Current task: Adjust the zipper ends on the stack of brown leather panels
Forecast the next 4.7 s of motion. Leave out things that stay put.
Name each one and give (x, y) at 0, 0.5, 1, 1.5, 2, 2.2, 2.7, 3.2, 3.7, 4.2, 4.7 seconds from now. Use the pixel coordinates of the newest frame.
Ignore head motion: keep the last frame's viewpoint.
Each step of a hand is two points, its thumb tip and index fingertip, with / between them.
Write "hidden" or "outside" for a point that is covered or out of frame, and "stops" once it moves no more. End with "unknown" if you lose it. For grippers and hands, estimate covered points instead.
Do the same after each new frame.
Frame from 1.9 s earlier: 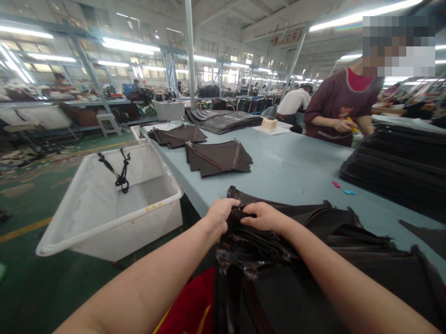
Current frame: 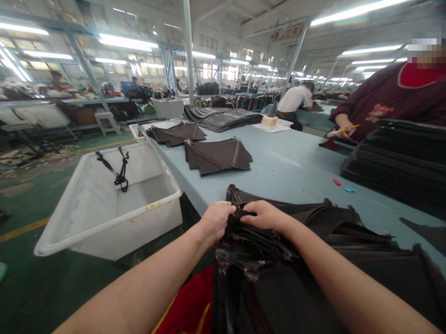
stack of brown leather zipper panels: (276, 277) (276, 277) (276, 277) (274, 267) (274, 265) (273, 263) (270, 262) (272, 264) (272, 269) stops
left hand: (238, 212)/(237, 211) (246, 216)/(244, 223) (246, 215)/(240, 221) (245, 225)/(240, 232) (229, 206)/(229, 205) (232, 210)/(233, 209) (241, 198)/(238, 203) (247, 196)/(245, 202) (243, 192)/(243, 197) (246, 194)/(246, 198) (247, 205)/(247, 208)
right hand: (243, 219)/(243, 222) (241, 205)/(245, 214) (243, 208)/(246, 211) (244, 196)/(245, 201) (246, 207)/(245, 198) (248, 206)/(246, 202) (244, 204)/(244, 208) (245, 212)/(244, 214) (245, 217)/(243, 216) (244, 215)/(249, 216) (252, 190)/(250, 195)

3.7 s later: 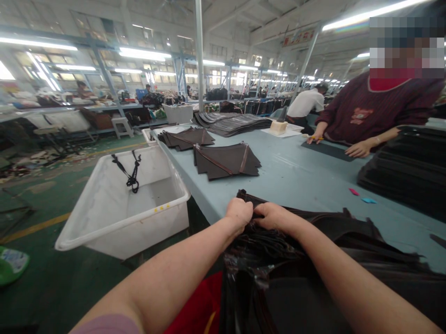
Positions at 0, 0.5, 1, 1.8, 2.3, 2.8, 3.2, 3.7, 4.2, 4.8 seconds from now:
left hand: (253, 198)/(252, 203) (255, 200)/(255, 204) (256, 212)/(257, 215) (257, 209)/(254, 220) (241, 206)/(243, 207) (253, 201)/(254, 203) (254, 202)/(254, 202) (250, 202)/(250, 199) (246, 201)/(245, 201) (252, 197)/(251, 201)
right hand: (254, 223)/(252, 223) (254, 221)/(258, 223) (262, 197)/(260, 201) (256, 204)/(252, 200) (255, 205)/(250, 197) (256, 205)/(255, 192) (253, 204)/(253, 195) (265, 199)/(256, 196) (266, 201)/(254, 196) (253, 204)/(255, 204)

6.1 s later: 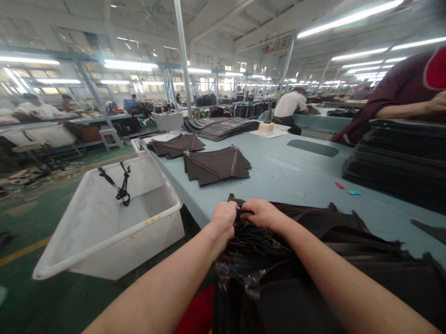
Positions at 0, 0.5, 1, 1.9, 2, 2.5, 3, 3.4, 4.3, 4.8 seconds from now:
left hand: (240, 207)/(240, 207) (241, 200)/(241, 205) (246, 215)/(246, 217) (226, 201)/(230, 209) (224, 200)/(227, 207) (232, 212)/(229, 213) (241, 204)/(240, 202) (243, 206)/(244, 207) unknown
right hand: (243, 217)/(239, 215) (243, 218)/(242, 218) (253, 193)/(253, 199) (245, 210)/(244, 203) (246, 210)/(244, 203) (245, 207)/(244, 200) (241, 199)/(243, 196) (244, 204)/(246, 208) (242, 212)/(242, 208) (243, 214)/(244, 212)

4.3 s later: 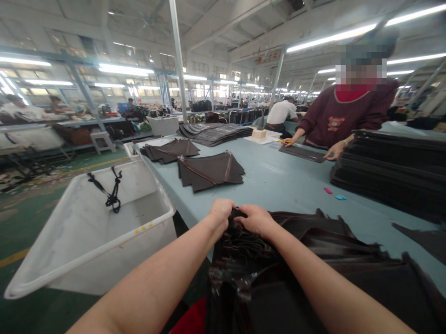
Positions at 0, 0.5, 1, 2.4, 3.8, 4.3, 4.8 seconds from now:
right hand: (235, 219)/(235, 215) (236, 221)/(236, 219) (235, 219)/(236, 218) (246, 227)/(238, 223) (241, 218)/(240, 220) (240, 220)/(235, 221) (241, 222)/(238, 226)

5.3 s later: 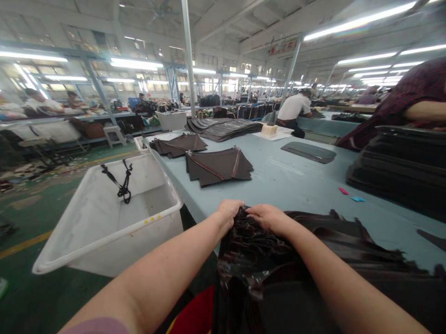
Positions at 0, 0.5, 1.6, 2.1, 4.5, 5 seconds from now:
stack of brown leather zipper panels: (277, 281) (277, 281) (276, 282) (275, 277) (248, 233) (262, 254)
left hand: (245, 206)/(243, 209) (245, 208)/(243, 212) (247, 215)/(243, 231) (239, 214)/(238, 214) unknown
right hand: (249, 218)/(247, 224) (248, 218)/(245, 222) (259, 214)/(257, 211) (251, 213)/(255, 215) (247, 223)/(246, 227) (249, 218)/(250, 222)

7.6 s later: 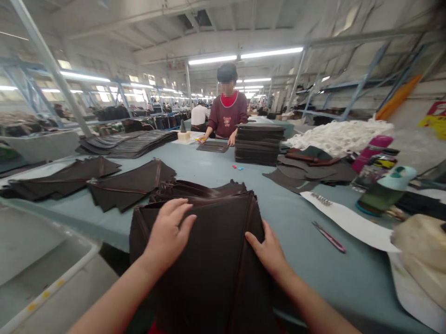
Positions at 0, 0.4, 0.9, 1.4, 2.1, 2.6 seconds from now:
stack of brown leather zipper panels: (203, 262) (202, 252) (209, 254) (207, 261) (206, 268) (204, 263)
left hand: (191, 214)/(191, 205) (245, 212)/(232, 201) (260, 236)/(251, 239) (262, 247)/(256, 247) (263, 246)/(259, 246) (238, 211)/(234, 206)
right hand: (249, 232)/(263, 219) (260, 216)/(262, 211) (256, 214)/(253, 219) (256, 220)/(257, 230) (263, 227)/(265, 234) (261, 220)/(263, 235)

